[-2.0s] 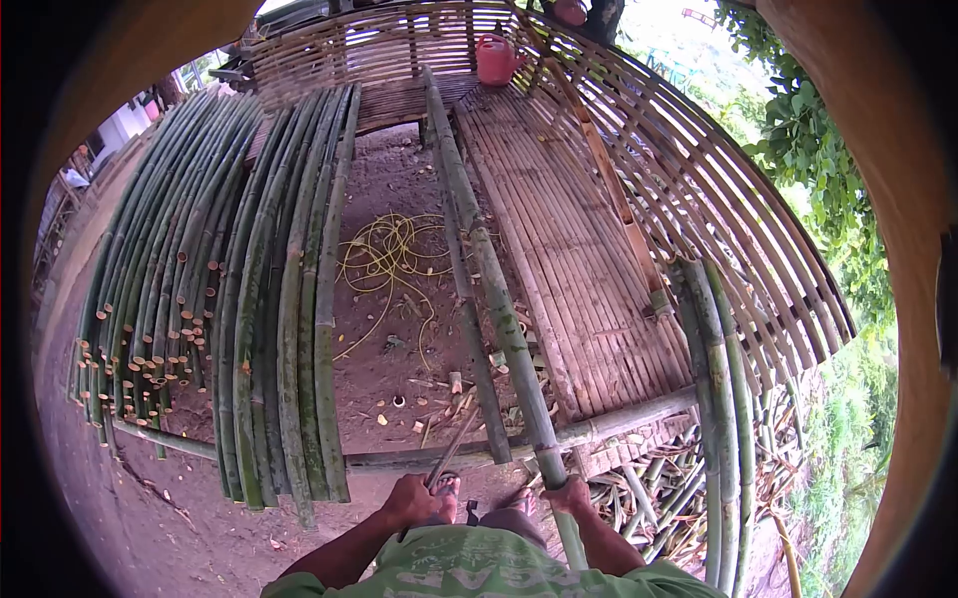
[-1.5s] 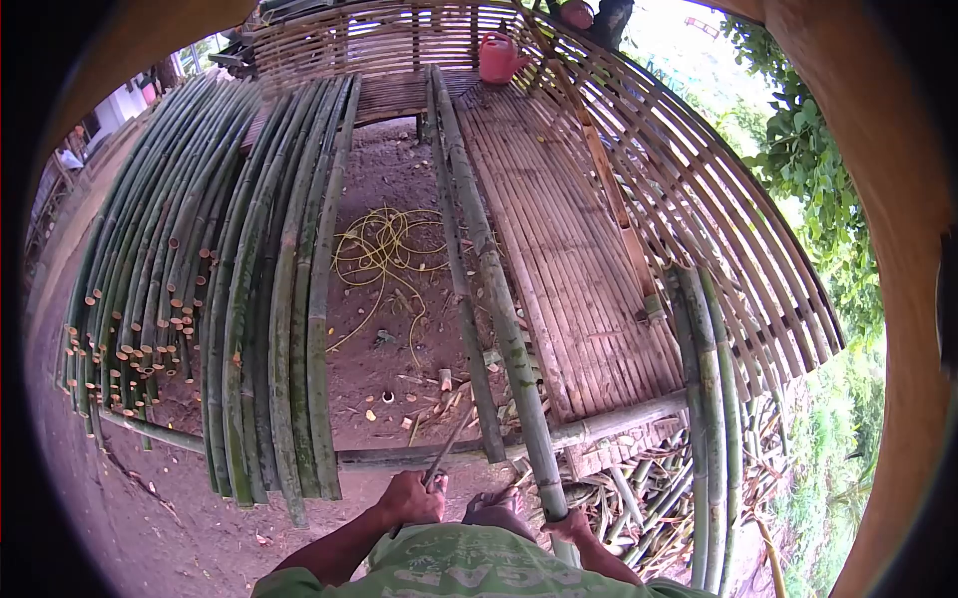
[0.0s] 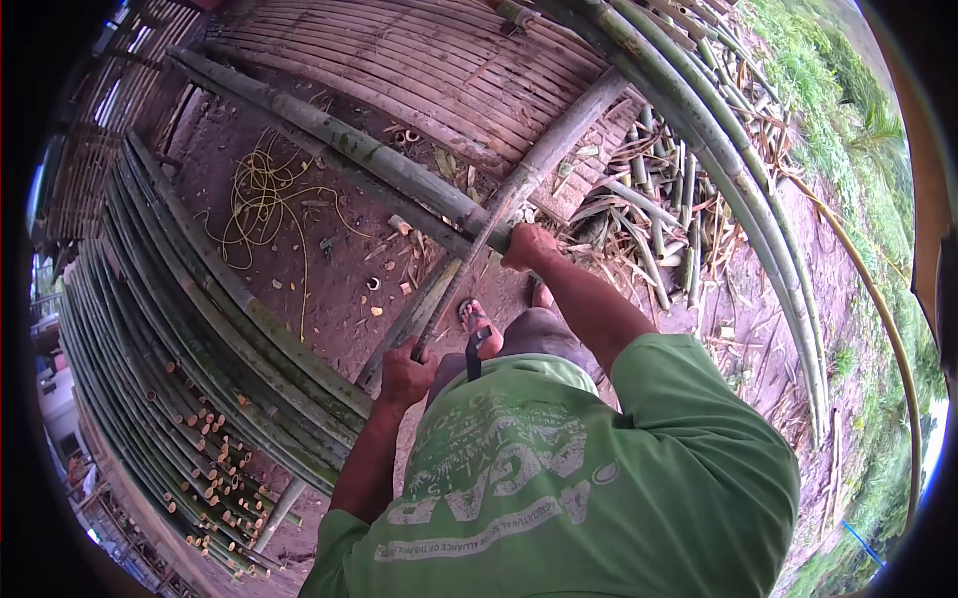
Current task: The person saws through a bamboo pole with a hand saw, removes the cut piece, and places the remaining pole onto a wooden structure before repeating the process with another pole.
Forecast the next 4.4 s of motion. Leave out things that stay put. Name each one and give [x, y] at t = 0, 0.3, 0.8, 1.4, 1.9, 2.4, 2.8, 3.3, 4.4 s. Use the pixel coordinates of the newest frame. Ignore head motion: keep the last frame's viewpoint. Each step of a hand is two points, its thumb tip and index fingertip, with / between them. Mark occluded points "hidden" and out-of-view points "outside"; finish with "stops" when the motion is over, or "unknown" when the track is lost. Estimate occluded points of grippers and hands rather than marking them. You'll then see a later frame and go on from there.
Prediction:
metal hacksaw: [460, 275] [461, 272] [501, 316] [512, 350] [517, 355] [525, 353] [541, 340] [544, 356] [547, 335]
long green bamboo pole: [401, 173] [403, 173] [431, 214] [460, 232] [469, 242] [465, 241] [461, 238] [453, 239] [462, 249]
left hand: [431, 352]/[419, 359] [427, 344]/[420, 346] [450, 385]/[442, 388] [464, 431]/[458, 433] [472, 436]/[467, 436] [490, 433]/[483, 431] [505, 423]/[501, 413] [514, 435]/[508, 420] [512, 410]/[506, 400]
right hand: [511, 261]/[520, 248] [512, 260]/[520, 246] [537, 312]/[544, 291] [542, 326]/[548, 307] [545, 320]/[548, 309] [542, 317]/[550, 304] [542, 318]/[550, 303] [538, 322]/[548, 307] [539, 325]/[548, 313]

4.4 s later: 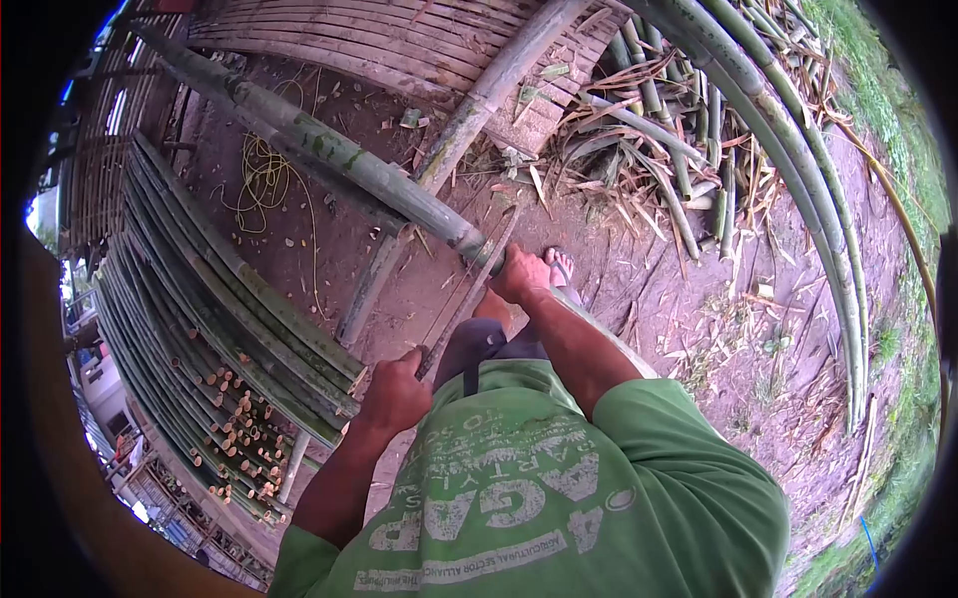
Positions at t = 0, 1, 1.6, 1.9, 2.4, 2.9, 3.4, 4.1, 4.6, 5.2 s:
metal hacksaw: [472, 292] [449, 328] [498, 248] [484, 279] [510, 225] [484, 282] [473, 289] [494, 277] [466, 329] [468, 331]
long green bamboo pole: [404, 196] [407, 199] [412, 198] [408, 198] [413, 200] [414, 202] [416, 206] [413, 207] [412, 212] [415, 216]
left hand: [421, 379]/[418, 366] [398, 426]/[388, 421] [458, 319]/[457, 314] [451, 358]/[446, 347] [481, 278]/[482, 275] [439, 361]/[438, 349] [422, 371]/[416, 365] [455, 353]/[453, 337] [425, 427]/[415, 419] [424, 427]/[414, 423]

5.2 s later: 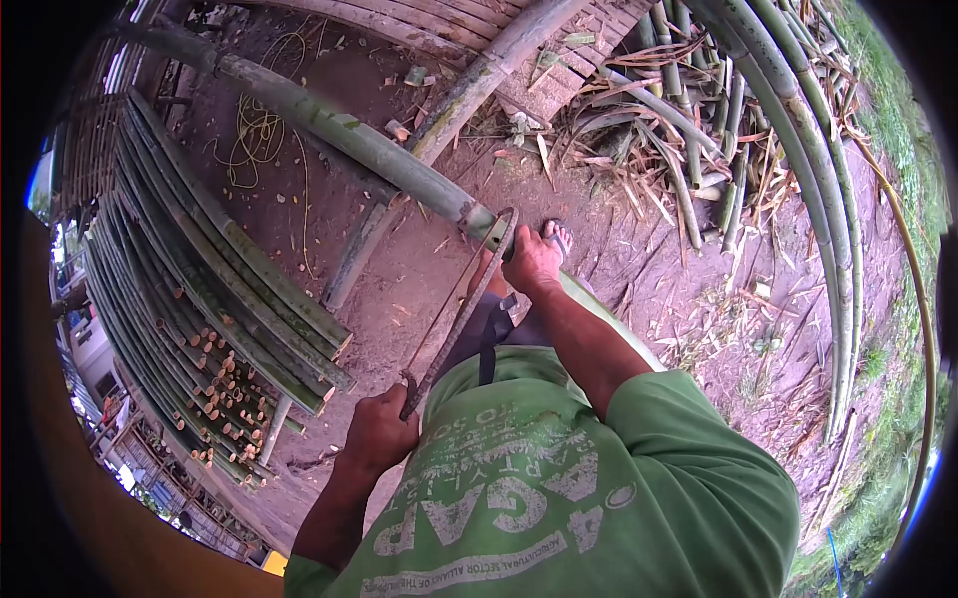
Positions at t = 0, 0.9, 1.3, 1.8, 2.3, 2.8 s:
metal hacksaw: [464, 309] [461, 319] [516, 219] [511, 217] [513, 225] [471, 305]
long green bamboo pole: [413, 178] [415, 178] [421, 177] [415, 175] [406, 183] [404, 201]
left hand: [410, 411]/[400, 406] [409, 423]/[397, 418] [469, 295]/[466, 285] [470, 287]/[471, 276] [469, 295]/[467, 288] [433, 402]/[426, 387]

